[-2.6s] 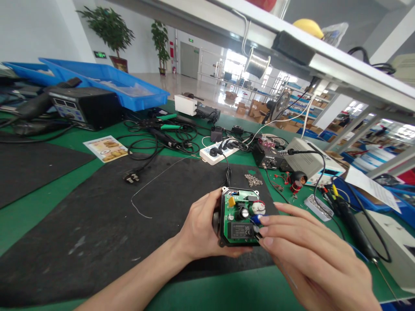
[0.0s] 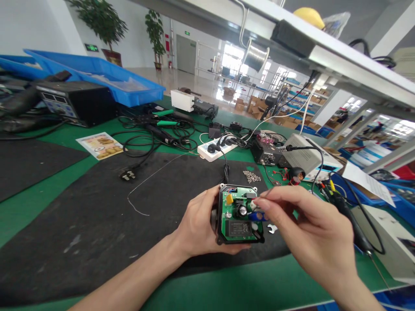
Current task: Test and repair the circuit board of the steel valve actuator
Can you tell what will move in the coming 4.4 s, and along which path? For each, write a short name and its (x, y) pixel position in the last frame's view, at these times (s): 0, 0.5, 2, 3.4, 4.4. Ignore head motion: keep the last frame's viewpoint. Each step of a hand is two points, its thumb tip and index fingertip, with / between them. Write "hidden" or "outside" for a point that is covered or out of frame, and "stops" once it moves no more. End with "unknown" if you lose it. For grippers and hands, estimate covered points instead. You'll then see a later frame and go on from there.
silver hex key: (261, 202) (244, 192) (265, 217) (257, 202) (268, 217)
right hand: (263, 205)/(262, 202) (240, 186)/(243, 193) (271, 226)/(275, 223) (258, 195)/(256, 194) (279, 234)/(277, 228)

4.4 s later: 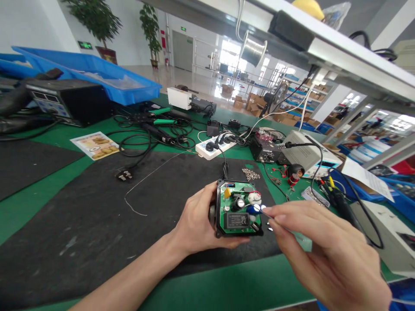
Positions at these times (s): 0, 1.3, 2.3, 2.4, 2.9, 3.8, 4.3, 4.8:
silver hex key: (266, 215) (265, 202) (245, 186) (244, 185) (255, 192) (279, 230) (276, 223) (264, 199)
right hand: (277, 232)/(275, 227) (266, 204)/(267, 199) (242, 178)/(236, 174) (242, 178)/(235, 173) (258, 190)/(257, 183) (277, 239)/(280, 230) (278, 234)/(281, 224) (269, 205)/(271, 197)

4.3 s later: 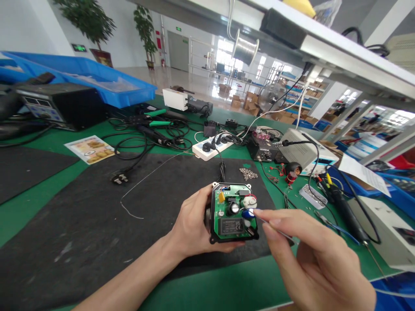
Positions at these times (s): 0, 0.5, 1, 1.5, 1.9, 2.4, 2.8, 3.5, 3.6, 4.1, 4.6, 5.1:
silver hex key: (268, 224) (257, 200) (246, 195) (264, 223) (271, 240) (264, 224) (244, 204) (263, 228) (265, 235) (263, 231) (268, 239) (272, 233)
right hand: (272, 234)/(272, 224) (262, 205)/(263, 198) (255, 198)/(254, 191) (267, 234)/(266, 229) (271, 251)/(271, 251) (270, 238)/(269, 235) (257, 207)/(262, 200) (279, 253)/(263, 240) (274, 254)/(259, 239) (271, 249)/(260, 238) (265, 234)/(259, 233) (263, 234)/(259, 227)

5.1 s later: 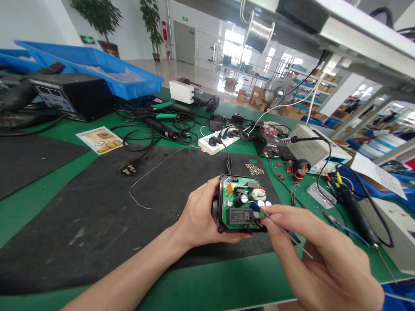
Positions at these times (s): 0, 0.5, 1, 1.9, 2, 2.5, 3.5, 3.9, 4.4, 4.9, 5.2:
silver hex key: (284, 231) (281, 215) (261, 186) (245, 179) (247, 177) (247, 177) (268, 194) (277, 210) (284, 223) (279, 204) (267, 190)
right hand: (273, 231)/(271, 224) (275, 217)/(271, 213) (262, 186)/(262, 187) (241, 174)/(238, 175) (243, 172)/(240, 173) (243, 170)/(242, 172) (269, 197)/(269, 194) (277, 220)/(277, 212) (277, 227)/(277, 223) (277, 208)/(274, 202) (268, 192)/(272, 190)

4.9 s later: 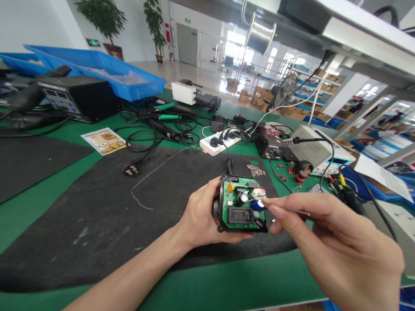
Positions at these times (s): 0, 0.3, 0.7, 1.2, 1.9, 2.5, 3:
valve actuator with green circuit board: (242, 205) (242, 206) (241, 205) (241, 204) (241, 196) (243, 206) (240, 207)
silver hex key: (280, 207) (268, 193) (248, 176) (247, 180) (247, 172) (272, 179) hidden
left hand: (248, 235)/(229, 179) (247, 238)/(229, 180) (250, 236)/(231, 180) (249, 233)/(230, 179) (248, 226)/(230, 175) (248, 236)/(228, 177) (248, 239)/(225, 179)
right hand: (278, 212)/(275, 205) (269, 195)/(273, 193) (245, 173)/(247, 172) (239, 172)/(247, 179) (241, 164)/(244, 171) (275, 181)/(278, 180) (262, 202)/(258, 201)

